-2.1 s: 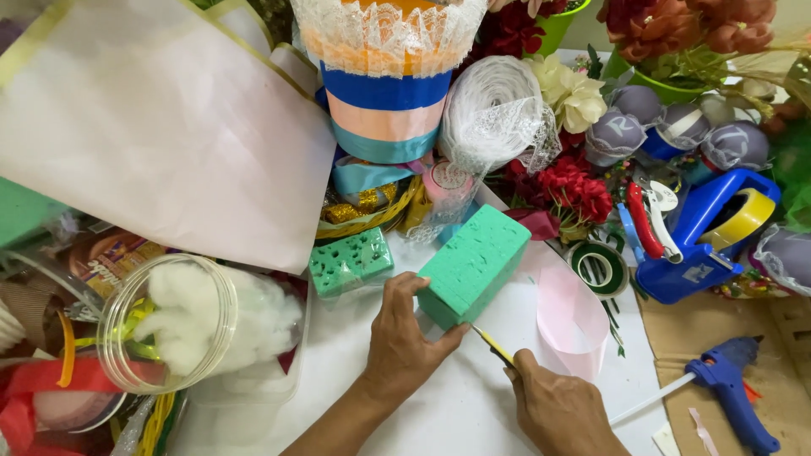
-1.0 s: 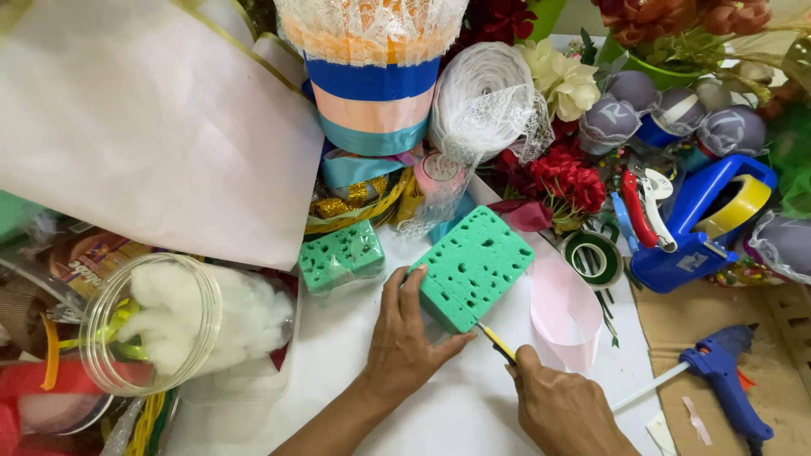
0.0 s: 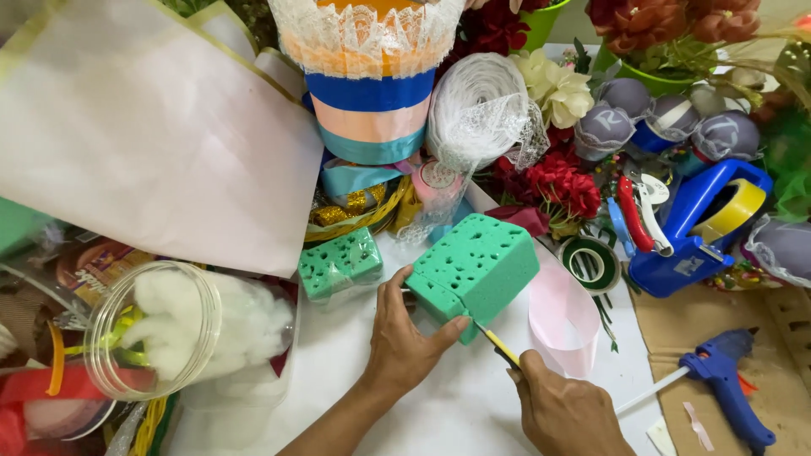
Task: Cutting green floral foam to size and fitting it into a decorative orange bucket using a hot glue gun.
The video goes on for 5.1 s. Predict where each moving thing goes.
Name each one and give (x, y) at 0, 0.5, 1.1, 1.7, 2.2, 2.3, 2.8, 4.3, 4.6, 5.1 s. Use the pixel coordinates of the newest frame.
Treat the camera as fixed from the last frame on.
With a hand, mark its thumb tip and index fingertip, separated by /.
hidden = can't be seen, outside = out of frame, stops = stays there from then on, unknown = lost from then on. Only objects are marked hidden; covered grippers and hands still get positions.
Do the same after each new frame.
large green foam block: (475, 271) (471, 264) (452, 247) (449, 245) (452, 246) (452, 247) (451, 245) (464, 240) stops
yellow utility knife: (501, 348) (492, 328) (481, 314) (472, 318) (470, 318) (470, 319) (465, 317) (490, 313) (488, 313) (482, 324)
left hand: (464, 319)/(409, 264) (448, 305)/(411, 260) (439, 297)/(398, 246) (439, 295)/(395, 244) (442, 296)/(396, 245) (441, 296)/(396, 245) (443, 298)/(396, 246) (445, 308)/(412, 237) (451, 309)/(411, 239) (447, 308)/(405, 235)
right hand: (514, 377)/(533, 377) (503, 359)/(523, 358) (495, 345)/(518, 349) (481, 343)/(499, 346) (480, 341)/(496, 347) (480, 341)/(496, 346) (477, 341)/(490, 348) (500, 338)/(525, 345) (497, 339)/(519, 347) (493, 344)/(511, 350)

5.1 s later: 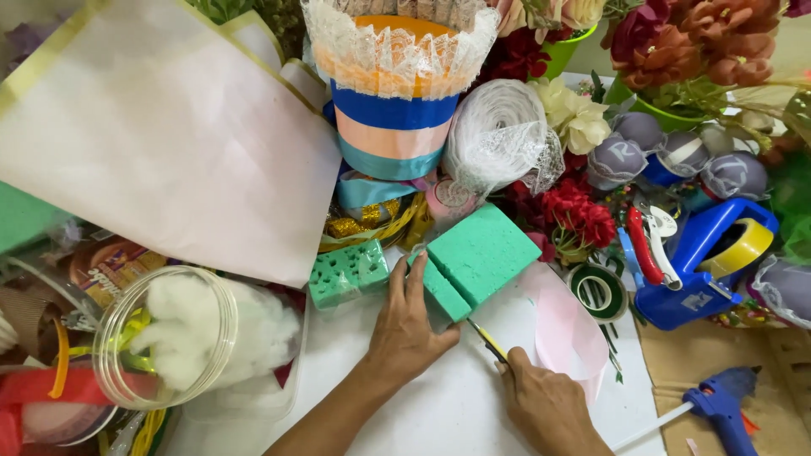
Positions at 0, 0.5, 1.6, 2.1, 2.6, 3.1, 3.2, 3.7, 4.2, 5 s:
large green foam block: (483, 253) (483, 253) (483, 253) (483, 253) (483, 253) (474, 260) (474, 262) (667, 237) (763, 224) (490, 280)
thin green foam slice: (438, 288) (392, 260) (378, 202) (376, 226) stops
orange bucket with lace and ribbons: (397, 92) (397, 92) (397, 92) (397, 92) (417, 79) (424, 89) (435, 96) (451, 208) (512, 277) (500, 282)
left hand: (461, 327)/(423, 250) (418, 300)/(365, 215) (434, 280)/(414, 206) (457, 252)/(441, 183) (420, 90)/(404, 6) (391, 83)/(401, 75) (392, 94)/(405, 90) (406, 305)/(423, 297) (505, 347)/(480, 357) (471, 355)/(472, 362)
right hand: (502, 365)/(519, 373) (520, 368)/(524, 394) outside unknown

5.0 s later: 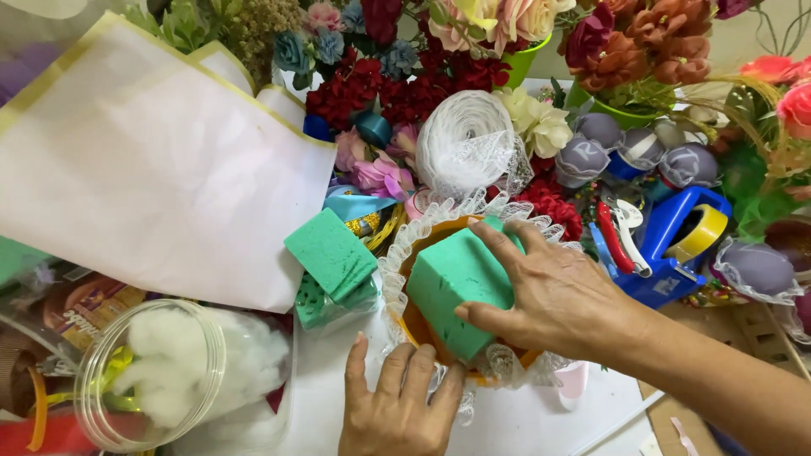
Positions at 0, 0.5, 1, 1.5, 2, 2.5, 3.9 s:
large green foam block: (464, 289) (459, 292) (465, 292) (471, 292) (480, 288) stops
orange bucket with lace and ribbons: (471, 291) (481, 290) (487, 292) stops
left hand: (451, 364)/(453, 371) (477, 369)/(480, 371) (473, 379)/(476, 372) (438, 403)/(423, 374) (359, 157)/(400, 127) (312, 154)/(345, 138) (342, 289)/(351, 261)
right hand: (459, 311)/(469, 216) (439, 332)/(453, 245) (465, 331)/(466, 263) (483, 332)/(474, 283) (439, 219)/(405, 132) (481, 167)/(466, 98) (525, 245)/(512, 207)

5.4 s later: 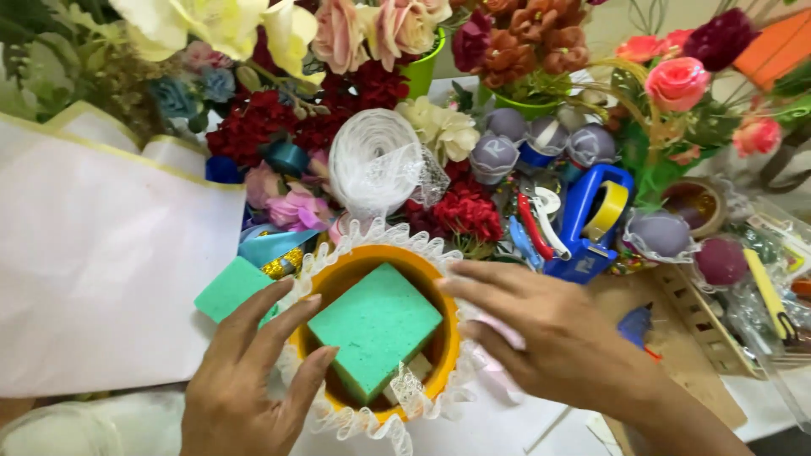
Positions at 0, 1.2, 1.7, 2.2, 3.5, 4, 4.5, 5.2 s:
large green foam block: (375, 329) (392, 318) (391, 316) (348, 295) (254, 294) (200, 255) (174, 300) (174, 300)
blue hot glue gun: (636, 327) hidden hidden (624, 298) (433, 298) (439, 323) (437, 336) (468, 321)
left hand: (330, 347)/(314, 299) (421, 367)/(361, 320) (419, 373)/(371, 279) (353, 329)/(313, 238) (238, 327)/(240, 221) (204, 271)/(134, 219) (314, 296)/(254, 216) (396, 308)/(407, 317)

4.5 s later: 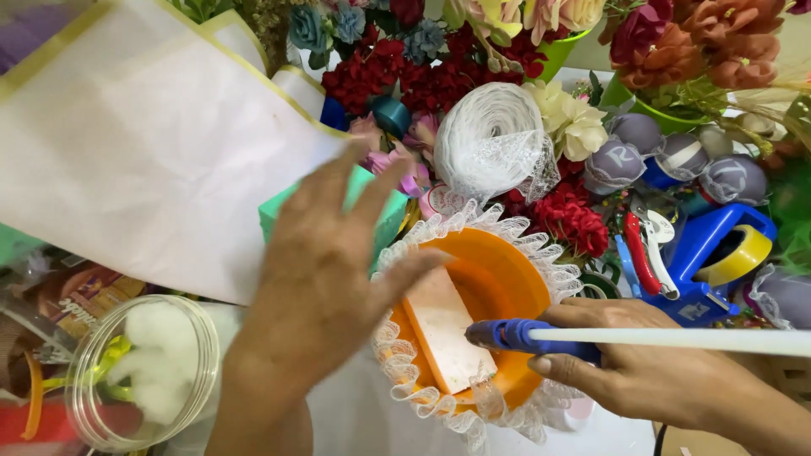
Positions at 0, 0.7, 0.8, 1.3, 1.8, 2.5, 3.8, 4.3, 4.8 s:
large green foam block: (340, 218) (340, 218) (340, 218) (340, 218) (340, 218) (340, 218) (346, 229) (338, 227) (473, 255)
blue hot glue gun: (532, 338) (570, 332) (570, 333) (574, 337) hidden hidden (749, 347) (758, 385) outside
left hand: (445, 263)/(403, 163) (549, 304)/(561, 318) (543, 304)/(562, 316) (545, 312)/(558, 326) (558, 312)/(571, 316) (568, 322)/(579, 326) (366, 239)/(304, 177) (363, 261)/(294, 183) (459, 343)/(389, 179)
right hand: (534, 361)/(544, 355) (529, 326)/(561, 338) (528, 325)/(557, 334) (531, 336)/(558, 343) (545, 339)/(572, 352) (555, 336)/(578, 346) (725, 349)/(712, 324) unknown

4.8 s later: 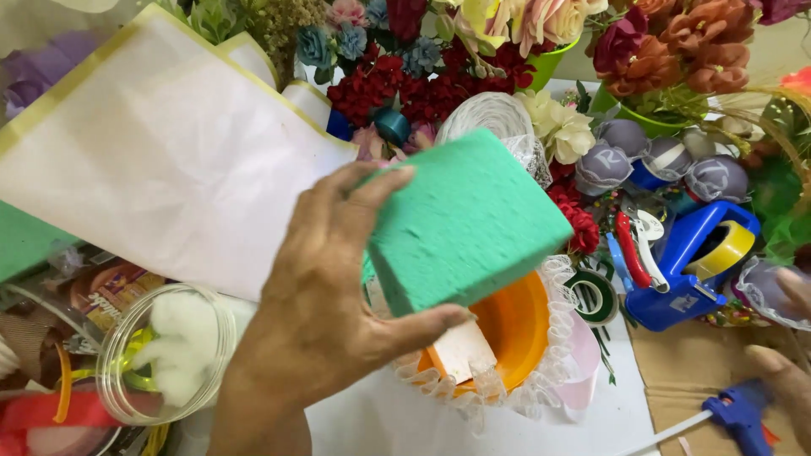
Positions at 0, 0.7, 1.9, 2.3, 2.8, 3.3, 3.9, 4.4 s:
large green foam block: (464, 225) (517, 243) (448, 306) stops
orange bucket with lace and ribbons: (484, 329) (484, 329) (464, 305) stops
left hand: (455, 306)/(391, 165) (430, 289)/(395, 231) (400, 362)/(394, 255) (401, 361)/(394, 255) (413, 363)/(401, 251) (399, 331)/(387, 236) (347, 346)/(340, 277) (351, 335)/(352, 284)

